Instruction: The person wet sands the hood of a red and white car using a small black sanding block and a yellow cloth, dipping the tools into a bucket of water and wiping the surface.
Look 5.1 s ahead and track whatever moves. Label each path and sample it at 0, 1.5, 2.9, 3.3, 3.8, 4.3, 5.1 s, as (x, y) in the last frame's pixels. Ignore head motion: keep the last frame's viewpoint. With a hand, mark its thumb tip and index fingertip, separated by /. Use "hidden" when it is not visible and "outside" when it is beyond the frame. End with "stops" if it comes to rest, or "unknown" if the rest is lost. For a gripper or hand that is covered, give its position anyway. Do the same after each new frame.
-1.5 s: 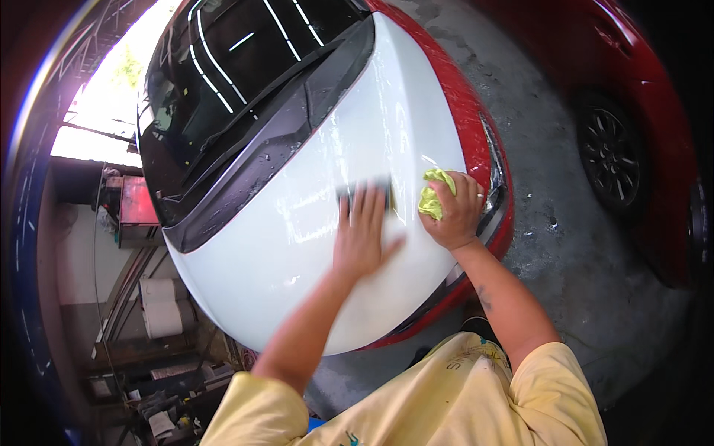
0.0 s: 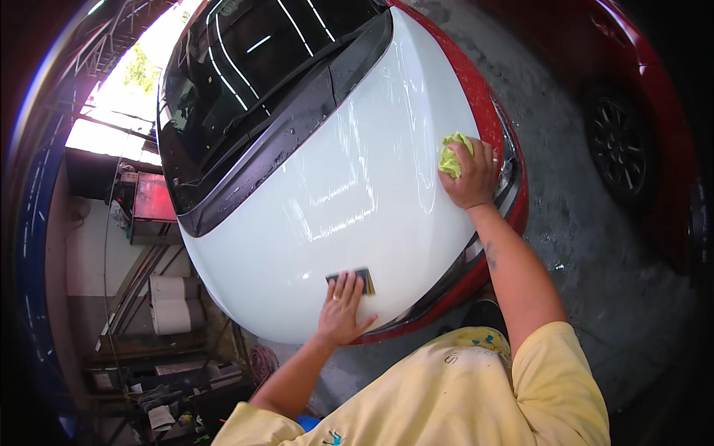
small black sanding block: (349, 283) (405, 283) (339, 287) (331, 289) (473, 276) (416, 246) (439, 188)
yellow cloth: (455, 155) (453, 152) (311, 209) (301, 223) (330, 209) (339, 155) (330, 174)
left hand: (377, 306)/(356, 266) (429, 313)/(416, 275) (341, 301)/(333, 287) (326, 294)/(323, 279) (348, 218)/(332, 201) (357, 158)/(345, 148) (342, 183)/(329, 164)
right hand: (444, 166)/(451, 145) (442, 164)/(449, 142) (301, 229)/(299, 197) (338, 293)/(330, 277) (466, 282)/(470, 274) (404, 253)/(403, 223) (423, 196)/(425, 157)

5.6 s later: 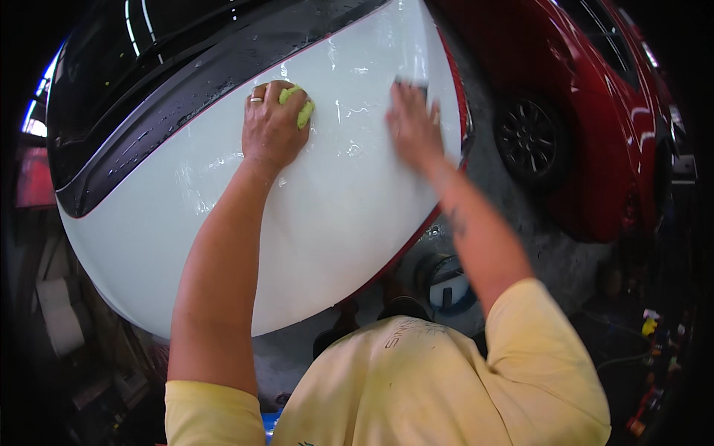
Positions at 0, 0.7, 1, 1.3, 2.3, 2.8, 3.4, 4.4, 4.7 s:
small black sanding block: (411, 100) (399, 227) (397, 234) (446, 175) (410, 222) (426, 21) (420, 102) (418, 78) (411, 28)
yellow cloth: (292, 107) (286, 104) (289, 103) (293, 101) (296, 105) (315, 82) (397, 15) (346, 52) (346, 52)
left hand: (304, 115)/(305, 102) (309, 108)/(296, 96) (309, 106)/(296, 95) (312, 107)/(301, 95) (311, 108)/(302, 98) (334, 86)/(324, 80) (413, 21)/(398, 19) (359, 59)/(356, 42) (359, 60)/(358, 43)
right hand: (387, 117)/(396, 87) (380, 223)/(410, 201) (385, 221)/(414, 202) (416, 185)/(443, 171) (393, 226)/(412, 200) (416, 40)/(423, 26) (407, 110)/(415, 78) (400, 77)/(408, 48) (403, 37)/(407, 19)

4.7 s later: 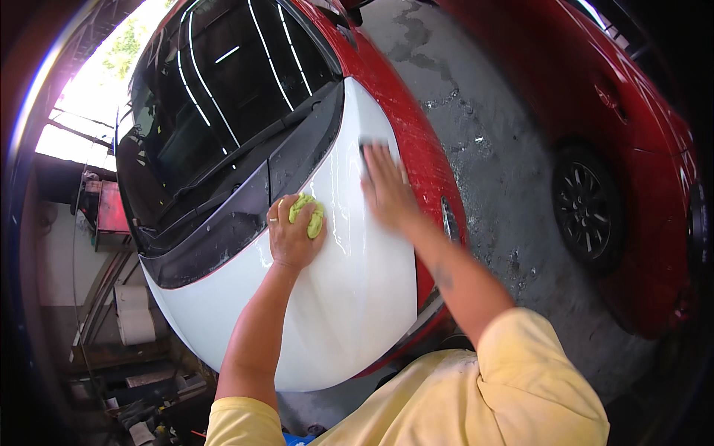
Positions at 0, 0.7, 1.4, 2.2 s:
small black sanding block: (375, 161) (389, 131) (392, 171) (378, 123)
right hand: (362, 180)/(372, 146) (373, 155)/(383, 127) (376, 193)/(393, 162) (381, 153)/(386, 121)

